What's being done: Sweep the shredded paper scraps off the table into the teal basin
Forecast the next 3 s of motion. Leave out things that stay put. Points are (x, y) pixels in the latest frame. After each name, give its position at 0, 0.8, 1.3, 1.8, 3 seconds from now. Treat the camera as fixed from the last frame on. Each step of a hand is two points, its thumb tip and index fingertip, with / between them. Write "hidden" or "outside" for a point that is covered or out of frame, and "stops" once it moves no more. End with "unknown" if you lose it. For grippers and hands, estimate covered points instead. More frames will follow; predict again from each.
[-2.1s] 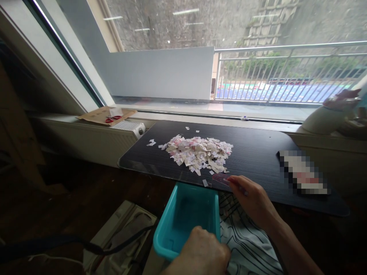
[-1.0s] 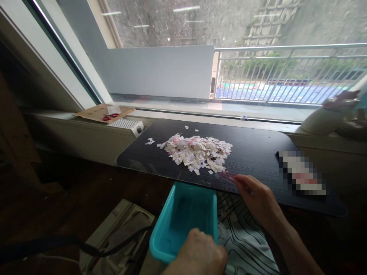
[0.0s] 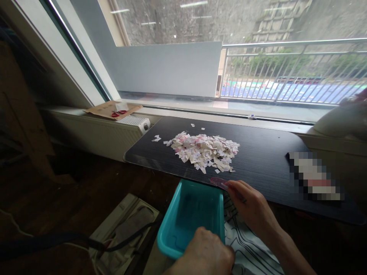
teal plastic basin: (193, 218) (189, 220) (190, 220) (166, 222) (166, 223)
translucent pink ruler: (220, 183) (214, 176) (212, 175) (226, 175) hidden
left hand: (228, 270)/(223, 266) (215, 267)/(213, 268) (216, 268)/(213, 269) (197, 272)/(190, 269) (197, 274)/(207, 235)
right hand: (230, 190)/(224, 188) (223, 179)/(217, 177) (220, 181)/(214, 179) (236, 180)/(231, 178) (223, 214)/(222, 223)

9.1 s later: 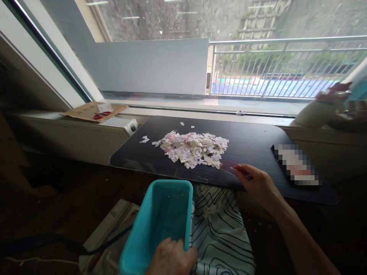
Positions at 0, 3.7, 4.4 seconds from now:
translucent pink ruler: (229, 167) (228, 175) (226, 189)
right hand: (238, 171)/(234, 168) (236, 180)/(232, 176) (234, 193)/(230, 194)

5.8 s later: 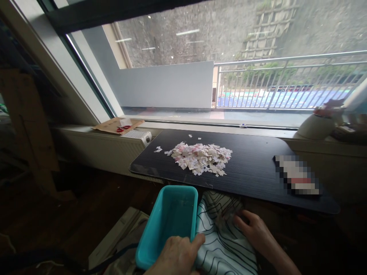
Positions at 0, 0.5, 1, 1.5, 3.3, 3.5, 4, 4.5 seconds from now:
translucent pink ruler: (231, 218) (232, 215) (233, 214) (231, 214) (233, 212) (234, 214) (228, 205) hidden
left hand: outside/(203, 244) outside/(206, 234) (184, 269)/(204, 229) (203, 248)/(204, 214) (206, 274)/(199, 272) (210, 269)/(196, 271) (208, 264)/(197, 266) (206, 265)/(208, 258)
right hand: (235, 215)/(234, 220) (238, 215)/(239, 219) (239, 216)/(239, 221) (238, 215)/(238, 220) (238, 214)/(238, 216) (238, 214)/(238, 218) (238, 211)/(237, 216) (222, 223)/(221, 232)

